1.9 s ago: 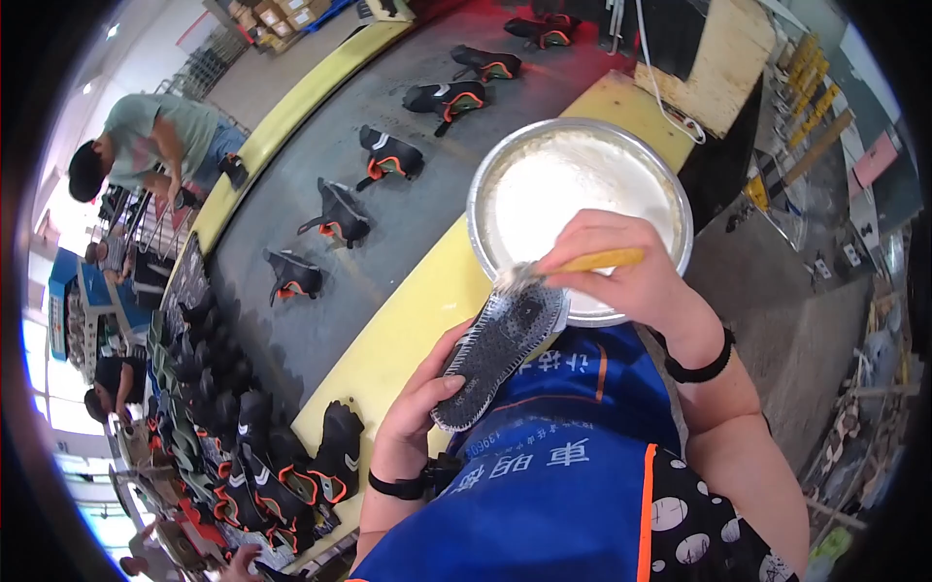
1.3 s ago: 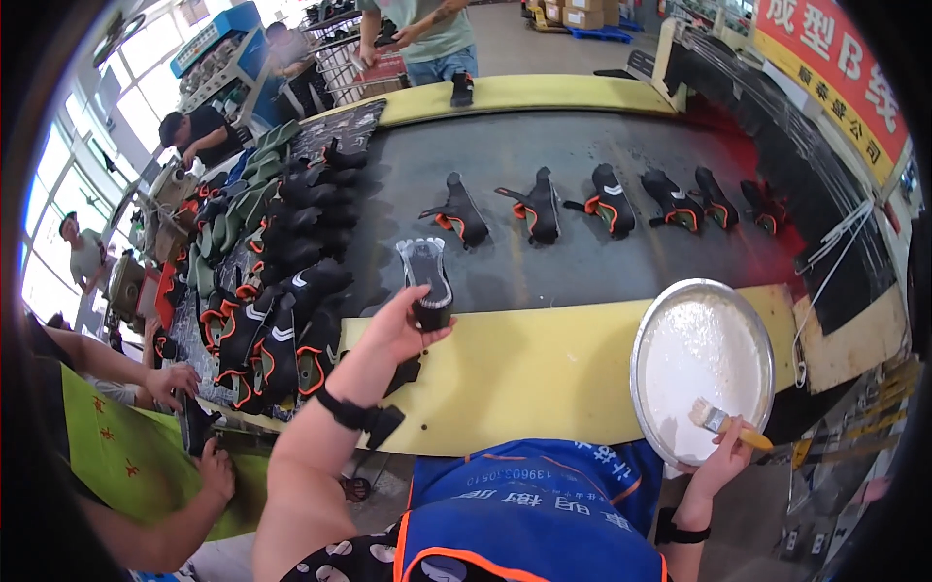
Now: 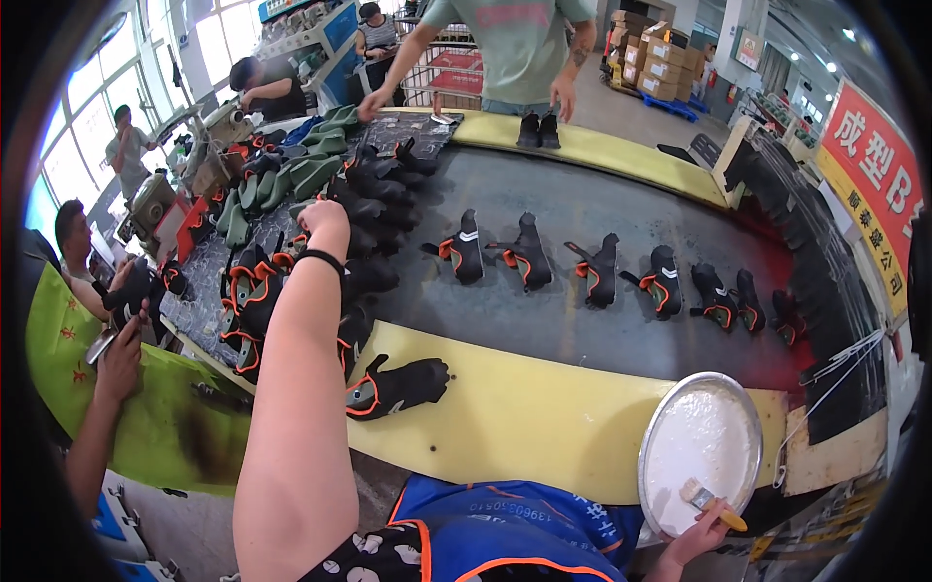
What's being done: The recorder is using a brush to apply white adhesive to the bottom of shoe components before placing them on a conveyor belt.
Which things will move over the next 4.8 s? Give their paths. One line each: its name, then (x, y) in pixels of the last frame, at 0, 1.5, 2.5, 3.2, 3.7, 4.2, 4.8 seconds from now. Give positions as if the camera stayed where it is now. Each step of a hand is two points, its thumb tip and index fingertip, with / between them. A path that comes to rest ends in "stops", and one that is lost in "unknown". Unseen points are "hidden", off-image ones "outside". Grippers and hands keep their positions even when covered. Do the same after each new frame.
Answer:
yellow-handled glue brush: (712, 505) (733, 503) (726, 491) (687, 507) (711, 494) (717, 496) (683, 508)
black shoe with orange trim: hidden (504, 441) (596, 458) (621, 480) (629, 491) (615, 476) (620, 457)
left hand: (331, 212)/(326, 213) (491, 429)/(471, 381) (583, 465)/(600, 439) (623, 481)/(630, 467) (631, 479)/(635, 474) (597, 484)/(616, 450) (603, 471)/(617, 429)
right hand: (724, 504)/(719, 502) (747, 506)/(739, 495) (720, 483)/(723, 483) (681, 508)/(686, 501) (699, 489)/(710, 488) (707, 481)/(709, 491) (676, 494)/(677, 504)

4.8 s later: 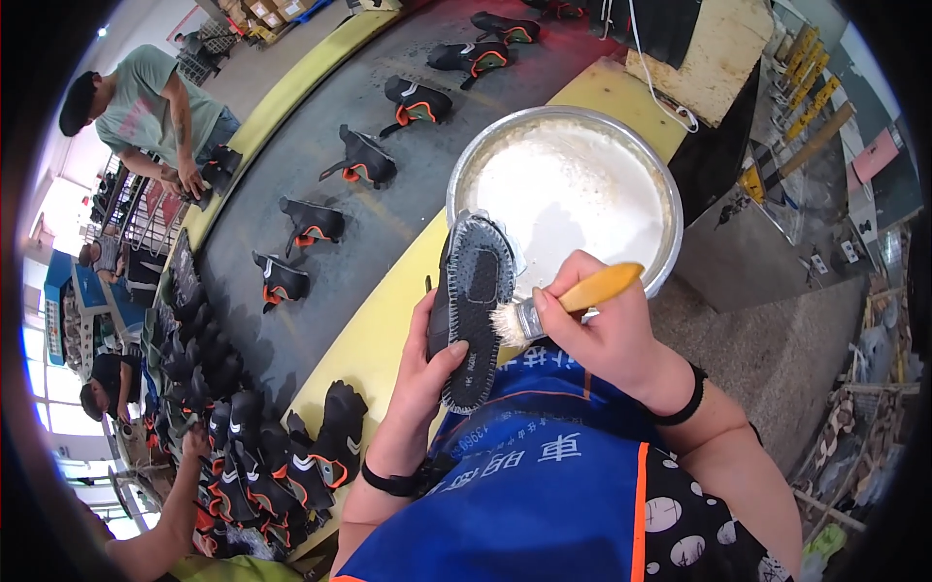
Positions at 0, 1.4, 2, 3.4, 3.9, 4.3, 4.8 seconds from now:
yellow-handled glue brush: (568, 301) (606, 241) (612, 244) (620, 236) (609, 248) (575, 236) (587, 224)
black shoe with orange trim: (473, 310) (358, 345) (364, 345) (257, 297) stops
black shoe with orange trim: (341, 431) (341, 431) (341, 431) (346, 422) (415, 395) (390, 380) (416, 352)
left hand: (465, 345)/(448, 289) (362, 357)/(341, 344) (375, 383)/(372, 390) (363, 449)/(329, 434) (425, 400)/(393, 354) (412, 423)/(362, 373) (392, 393)/(400, 340)
right hand: (537, 299)/(555, 305) (592, 241)/(594, 233) (610, 244)/(607, 240) (620, 230)/(620, 222) (601, 245)/(600, 240) (565, 239)/(574, 234) (574, 227)/(579, 220)

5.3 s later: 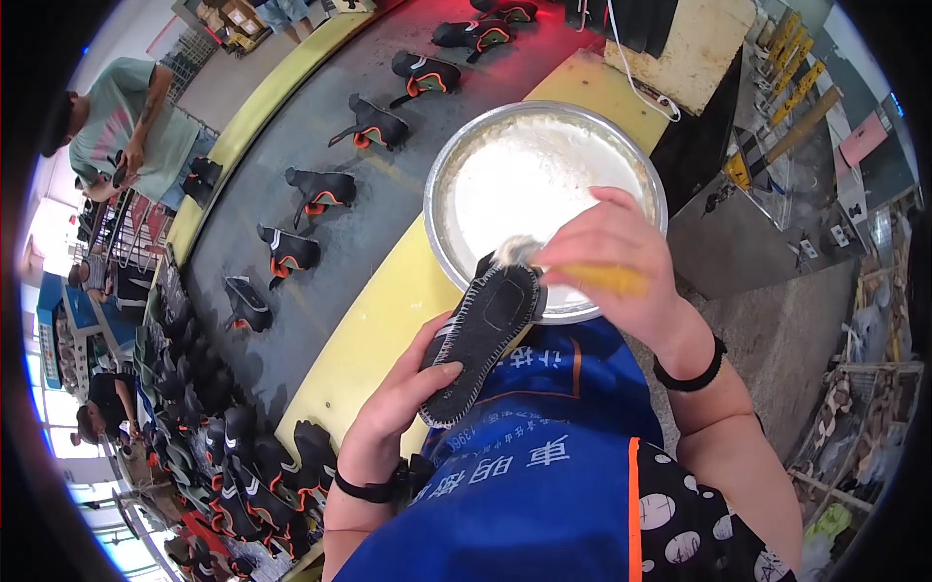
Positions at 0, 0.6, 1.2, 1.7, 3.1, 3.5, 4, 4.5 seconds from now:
yellow-handled glue brush: (571, 268) (562, 276) (573, 244) (555, 251) (566, 225) (604, 255) stops
black shoe with orange trim: (481, 340) (483, 352) (459, 334) (449, 336) (398, 369) (319, 372) (317, 375) (245, 367)
left hand: (456, 368)/(464, 316) (449, 372)/(471, 326) (443, 380)/(437, 314) (452, 387)/(426, 309) (403, 404)/(390, 334) (341, 378)/(311, 366) (349, 400)/(342, 404) (249, 348)/(258, 357)
right hand: (554, 265)/(557, 253) (535, 290)/(536, 273) (540, 251)/(555, 252) (526, 245)/(548, 255) (536, 221)/(548, 226) (593, 245)/(600, 255) (598, 241)/(601, 250) (602, 242)/(607, 252)

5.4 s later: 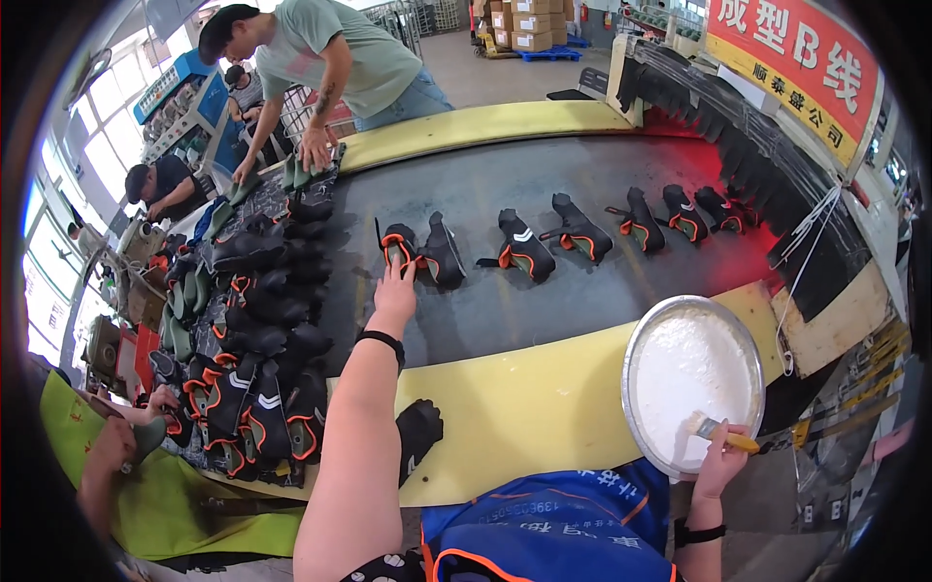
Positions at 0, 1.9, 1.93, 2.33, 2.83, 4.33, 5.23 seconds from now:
yellow-handled glue brush: (721, 434) (702, 422) (700, 421) (731, 416) (724, 412) (713, 428) (694, 442)
black shoe with orange trim: (399, 247) (426, 251) stops
black shoe with orange trim: (415, 436) (484, 421) (486, 420) (497, 415) (602, 433) (624, 445) (630, 412)
left hand: (408, 292)/(415, 261) (470, 415)/(453, 368) (466, 418)/(446, 368) (476, 439)/(469, 390) (562, 448)/(567, 405) (589, 461)/(597, 417) (602, 438)/(601, 386)
right hand: (726, 424)/(723, 433) (687, 419)/(694, 418) (685, 419)/(692, 418) (713, 407)/(719, 406) (711, 409)/(719, 405) (700, 418)/(706, 427) (682, 429)/(686, 439)

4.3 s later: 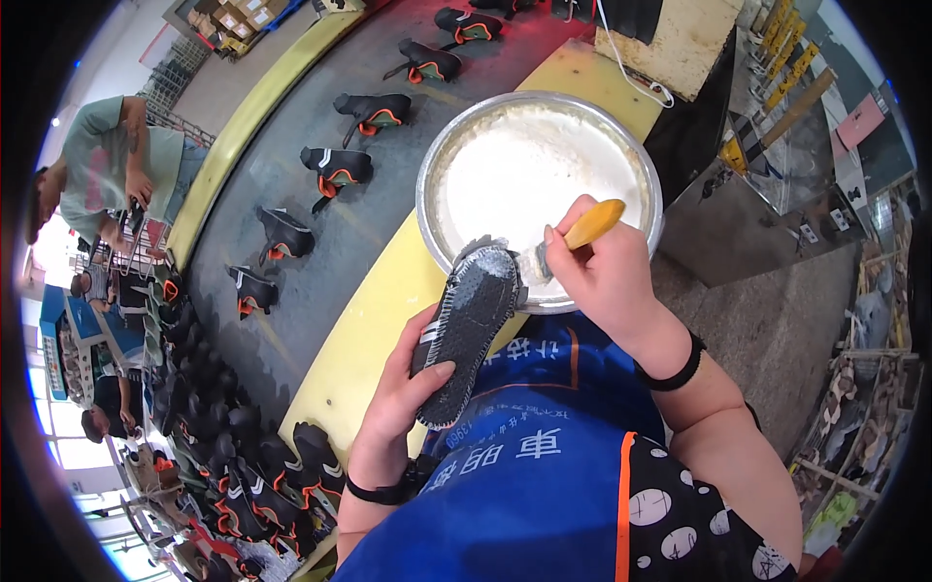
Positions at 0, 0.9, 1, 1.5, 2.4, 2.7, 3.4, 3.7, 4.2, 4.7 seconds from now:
yellow-handled glue brush: (574, 239) (546, 278) (545, 276) (587, 190) (660, 188) (648, 195) (620, 210) (621, 214) (605, 217) (612, 220)
black shoe with orange trim: (467, 332) (447, 301) (448, 301) (468, 334) (373, 345) (372, 326) (260, 318) (249, 316) (242, 332) (248, 308)
left hand: (449, 369)/(446, 308) (447, 336)/(422, 278) (448, 336)/(422, 276) (448, 371)/(442, 303) (365, 376)/(334, 368) (382, 378)/(333, 373) (244, 348)/(265, 346) (247, 322)/(251, 330) (231, 361)/(231, 362) (181, 395)/(168, 381)
right hand: (545, 239)/(562, 243) (514, 276)/(535, 280) (515, 272)/(537, 276) (558, 183)/(566, 183) (646, 184)/(646, 184) (625, 174)/(622, 167) (623, 193)/(626, 205) (624, 198)/(626, 211) (598, 205)/(605, 206) (615, 207)/(617, 218)

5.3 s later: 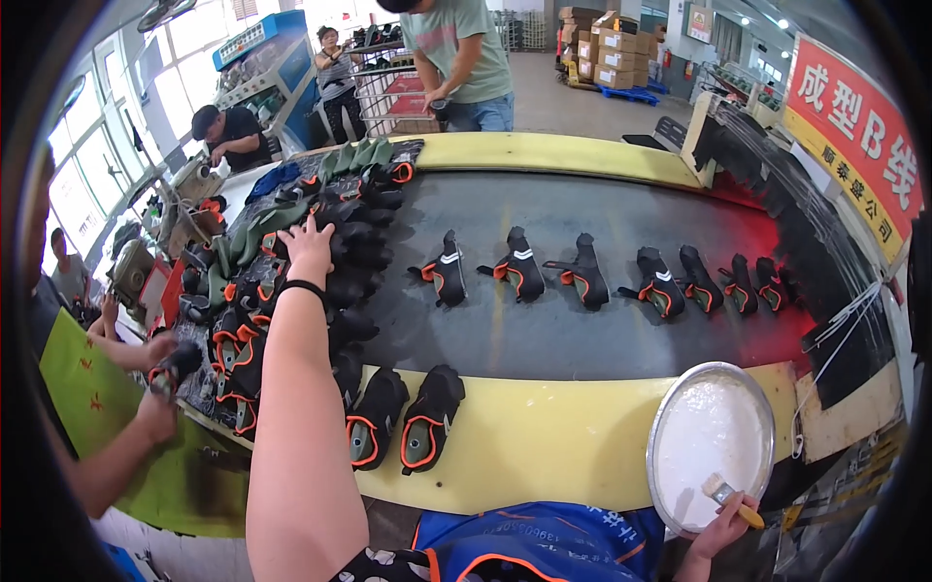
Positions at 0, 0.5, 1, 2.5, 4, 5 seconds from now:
yellow-handled glue brush: (732, 501) (731, 496) (752, 498) (741, 472) (728, 483) (705, 502)
black shoe with orange trim: (299, 237) (258, 239) (437, 372) (637, 475) (650, 484) (649, 465)
left hand: (326, 270)/(327, 226) (257, 218)/(230, 238) (375, 298)/(406, 314) (596, 484)/(614, 447) (607, 498)/(630, 455) (609, 491)/(628, 437)
right hand: (742, 495)/(734, 501) (739, 493)/(733, 499) (763, 496)/(761, 489) (732, 467)/(739, 464) (720, 470)/(722, 478) (699, 486)/(700, 495)

